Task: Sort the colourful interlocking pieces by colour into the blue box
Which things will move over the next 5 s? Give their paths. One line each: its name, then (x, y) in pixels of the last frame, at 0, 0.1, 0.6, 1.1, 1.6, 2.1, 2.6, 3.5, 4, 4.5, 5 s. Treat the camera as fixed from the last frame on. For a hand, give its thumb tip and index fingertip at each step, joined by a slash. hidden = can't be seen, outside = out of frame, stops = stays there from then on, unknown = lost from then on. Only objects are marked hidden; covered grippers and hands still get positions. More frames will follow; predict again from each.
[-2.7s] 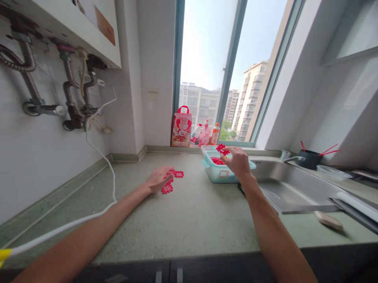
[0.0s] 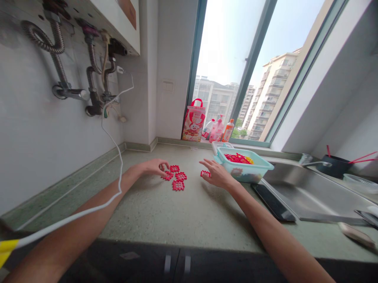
red interlocking piece: (167, 176) (168, 175) (166, 163) (177, 156) (180, 165) (172, 159) (189, 174) hidden hidden hidden hidden
red interlocking piece: (174, 168) (174, 168) (174, 168) (174, 168) (177, 168) (173, 159) (181, 176) hidden hidden hidden hidden
red interlocking piece: (206, 175) (205, 175) (176, 184) (180, 188) (181, 185) (180, 181) (194, 173) (183, 181) (185, 183) (246, 147) hidden
red interlocking piece: (181, 176) (181, 176) (181, 176) (181, 176) (180, 182) (180, 183) (193, 173) hidden hidden hidden hidden
red interlocking piece: (178, 186) (178, 186) (178, 186) (178, 186) (178, 186) (178, 186) (178, 186) (181, 183) (182, 183) (248, 147) hidden
left hand: (167, 177)/(169, 171) (165, 179)/(168, 173) (167, 166)/(166, 165) (176, 161)/(172, 156) (178, 171)/(175, 165) (175, 161)/(170, 159) (177, 181)/(181, 175) (170, 160)/(172, 168) (167, 157)/(168, 167) stops
right hand: (204, 175)/(199, 163) (206, 176)/(202, 166) (181, 189)/(175, 184) (182, 195)/(177, 189) (181, 193)/(178, 185) (184, 184)/(177, 182) (191, 177)/(192, 173) (183, 185)/(183, 180) (183, 191)/(184, 183) (241, 150)/(246, 148) (251, 149)/(258, 153)

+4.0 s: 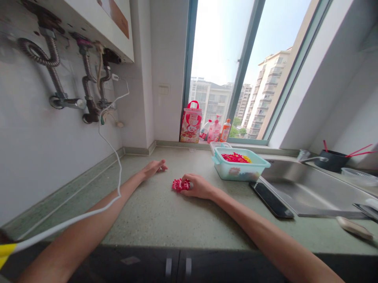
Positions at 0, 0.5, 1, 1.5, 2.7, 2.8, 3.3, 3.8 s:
light blue plastic box: (240, 165) (240, 165) (240, 165) (235, 165) (194, 162) (190, 163) (182, 162) (180, 162)
red interlocking piece: (182, 185) (240, 146) hidden hidden hidden hidden hidden hidden
red interlocking piece: (178, 186) (240, 146) hidden hidden hidden hidden hidden hidden
heap of colourful interlocking pieces: (236, 158) (236, 158) (236, 158) (236, 158) (192, 155) (189, 155) (182, 154) (179, 156)
left hand: (164, 160)/(166, 170) (164, 160)/(166, 170) (165, 161)/(166, 170) (165, 160)/(166, 171) (160, 157)/(164, 155) (160, 157)/(164, 154) (157, 155)/(164, 155) (152, 153)/(156, 161)
right hand: (182, 193)/(182, 185) (237, 149)/(242, 147) (246, 148)/(253, 152) (250, 152)/(258, 154) (214, 160)/(213, 158) (209, 163)/(209, 159) (202, 172)/(200, 156) (201, 171)/(201, 153)

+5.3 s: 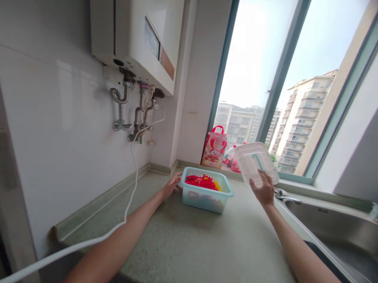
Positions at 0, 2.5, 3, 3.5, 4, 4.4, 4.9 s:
light blue plastic box: (205, 191) (206, 194) (207, 196) (208, 196) (236, 186) (250, 193) (254, 194)
white lid with blue handle: (256, 164) (210, 179) (210, 181) (212, 182) (241, 175) (253, 181) (256, 181)
left hand: (181, 176)/(184, 174) (189, 176)/(187, 167) (191, 180)/(186, 168) (191, 181)/(189, 169) (192, 192)/(191, 177) (193, 193)/(191, 179) (194, 201)/(191, 189)
right hand: (251, 178)/(258, 169) (230, 191)/(228, 179) (223, 200)/(231, 179) (222, 200)/(228, 186) (257, 193)/(262, 191) (271, 197)/(276, 193) (212, 214)/(210, 202)

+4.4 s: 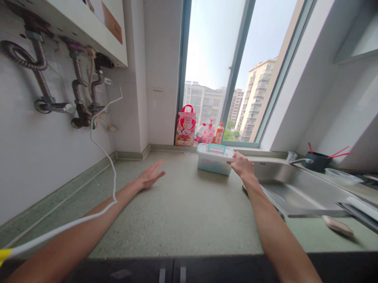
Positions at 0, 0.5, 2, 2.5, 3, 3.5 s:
light blue plastic box: (214, 162) (216, 162) (210, 161) (169, 172) (173, 177) (173, 178)
white lid with blue handle: (216, 152) (217, 151) (211, 151) (169, 159) (173, 163) (174, 163)
left hand: (165, 173)/(163, 161) (167, 180)/(165, 170) (167, 175)/(166, 171) (151, 155)/(157, 153) (148, 158)/(148, 162) (151, 163)/(153, 165)
right hand: (229, 161)/(233, 158) (183, 186)/(182, 177) (219, 160)/(223, 157) (193, 171)/(188, 163) (200, 170)/(194, 160) (206, 164)/(202, 160)

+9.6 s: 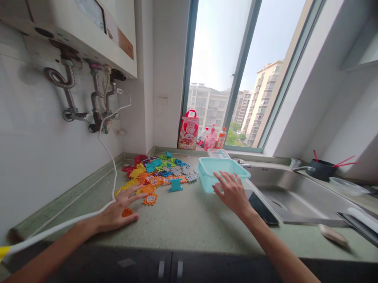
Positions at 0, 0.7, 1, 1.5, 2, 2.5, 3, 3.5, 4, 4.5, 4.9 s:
grey interlocking piece: hidden hidden hidden (181, 179) (177, 182) (175, 181) hidden hidden hidden (186, 189) (188, 189)
small bunch of grey interlocking pieces: hidden hidden hidden hidden hidden hidden (177, 181) (173, 178) (169, 176) (167, 175) (171, 178)
left hand: (137, 216)/(148, 197) (189, 204)/(193, 201) (194, 194)/(196, 185) (174, 188)/(178, 176) (175, 186)/(176, 179) (172, 183)/(173, 178) (178, 192)/(182, 180) (174, 185)/(174, 181) (168, 182)/(168, 179) (166, 184)/(167, 176) (170, 186)/(173, 182)
right hand: (217, 185)/(214, 174) (224, 179)/(218, 169) (191, 183)/(191, 171) (179, 182)/(180, 174) (179, 183)/(177, 175) (177, 186)/(176, 176) (214, 168)/(212, 161) (208, 170)/(206, 161) (206, 173)/(204, 166) (185, 194)/(180, 189) (186, 193)/(182, 187)

